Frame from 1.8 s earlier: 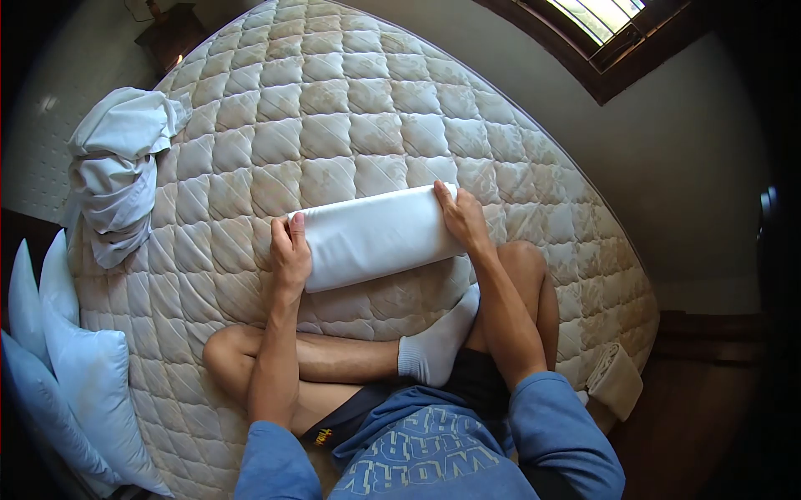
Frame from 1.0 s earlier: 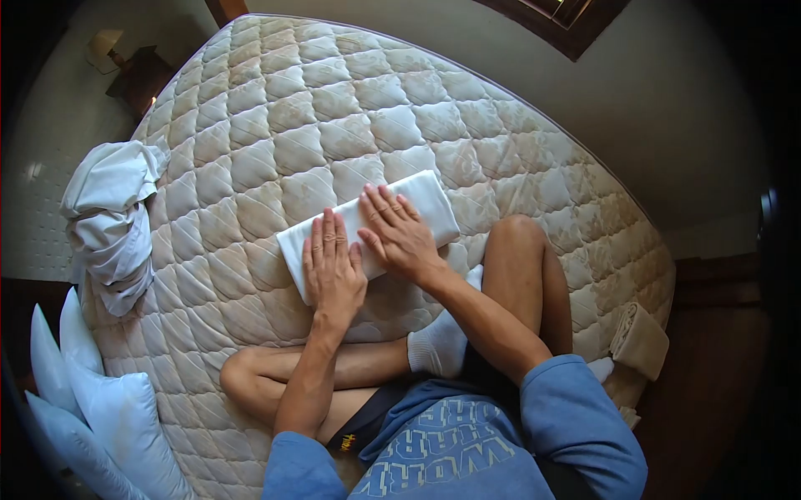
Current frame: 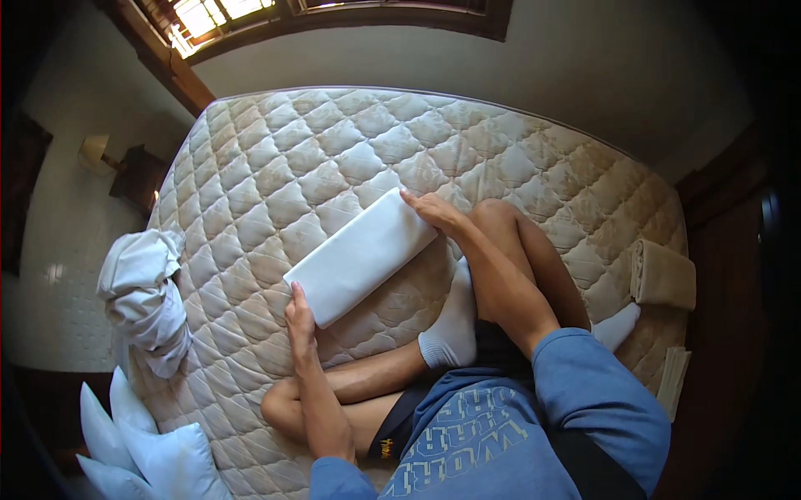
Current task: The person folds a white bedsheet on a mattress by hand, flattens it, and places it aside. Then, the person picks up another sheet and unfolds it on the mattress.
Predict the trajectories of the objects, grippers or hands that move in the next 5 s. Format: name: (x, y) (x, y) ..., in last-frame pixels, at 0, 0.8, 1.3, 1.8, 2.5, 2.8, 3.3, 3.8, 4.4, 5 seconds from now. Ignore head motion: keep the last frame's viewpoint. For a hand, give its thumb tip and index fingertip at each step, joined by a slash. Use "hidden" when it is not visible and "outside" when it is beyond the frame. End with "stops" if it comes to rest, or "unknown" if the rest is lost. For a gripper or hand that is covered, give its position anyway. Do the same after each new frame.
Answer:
folded white bedsheet: (362, 256) (561, 215) (673, 273) (661, 279) (651, 275) (663, 275) stops
left hand: (292, 285)/(309, 296) (513, 203)/(511, 205) (666, 259)/(659, 252) (657, 270)/(648, 258) (639, 273)/(631, 271) (636, 288)/(630, 288) (625, 288)/(620, 290) (621, 287)/(617, 289) (617, 293)/(614, 292) (420, 253)/(425, 247)
right hand: (401, 196)/(412, 214) (630, 192)/(615, 212) (709, 261)/(701, 275) (697, 271)/(690, 286) (692, 264)/(689, 278) (682, 256)/(691, 252) (658, 244)/(662, 232) (691, 250)/(694, 251) (650, 226)/(662, 223) (438, 199)/(438, 194)

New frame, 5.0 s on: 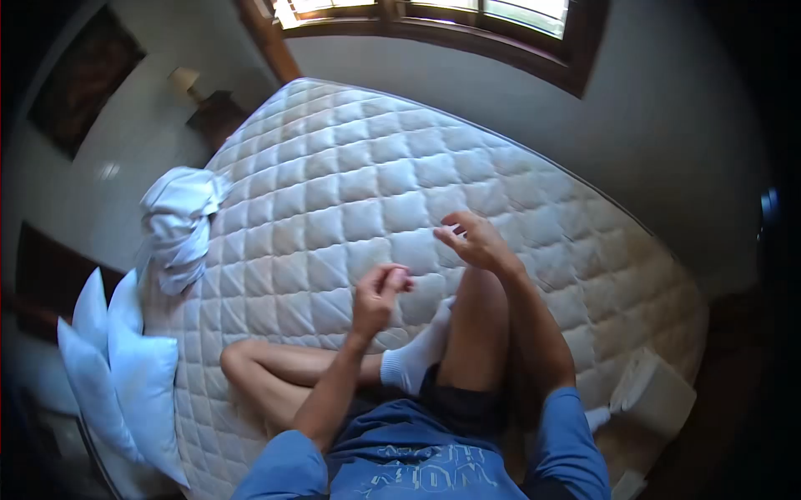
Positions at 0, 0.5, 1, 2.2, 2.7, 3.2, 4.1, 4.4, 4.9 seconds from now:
crumpled white bedsheet: (179, 225) (177, 215) (180, 215) (282, 241) (372, 193) (293, 244) (352, 166) (363, 175) (366, 171)
left hand: (398, 275)/(407, 271) (204, 266)/(196, 254) (207, 254)/(206, 253) (372, 276)/(367, 261) (313, 233)/(313, 230) (38, 298)/(34, 296) (359, 251)/(356, 237) (367, 312)/(359, 287) (350, 292)/(346, 284)
right hand: (437, 233)/(443, 228) (359, 261)/(360, 254) (361, 257)/(361, 252) (403, 231)/(393, 229) (501, 195)/(508, 180) (392, 265)/(400, 258) (441, 221)/(445, 210) (443, 212)/(443, 197) (446, 194)/(451, 184)

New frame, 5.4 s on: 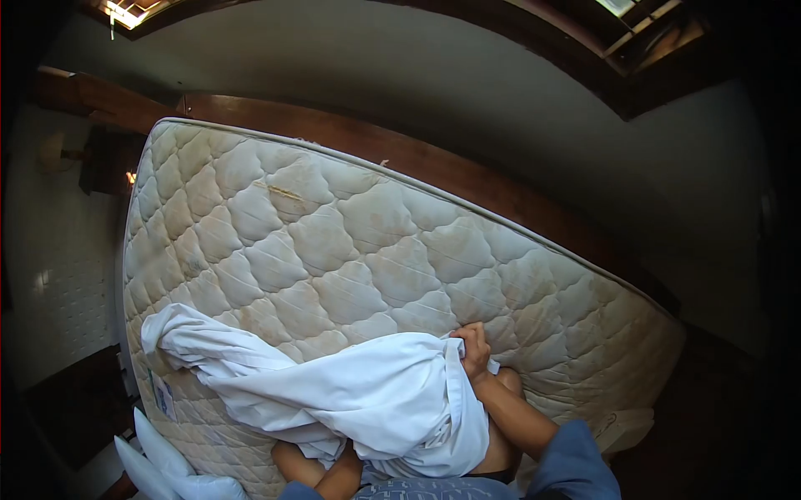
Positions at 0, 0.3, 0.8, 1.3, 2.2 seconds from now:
crumpled white bedsheet: (350, 394) (351, 384) (359, 410) outside (387, 481)
left hand: (363, 409)/(346, 385) (376, 392)/(359, 373) (372, 414)/(351, 402) outside outside
right hand: (447, 345)/(452, 335) (451, 345)/(454, 335) (452, 379)/(456, 363) (475, 464)/(476, 451) (558, 349)/(563, 334)

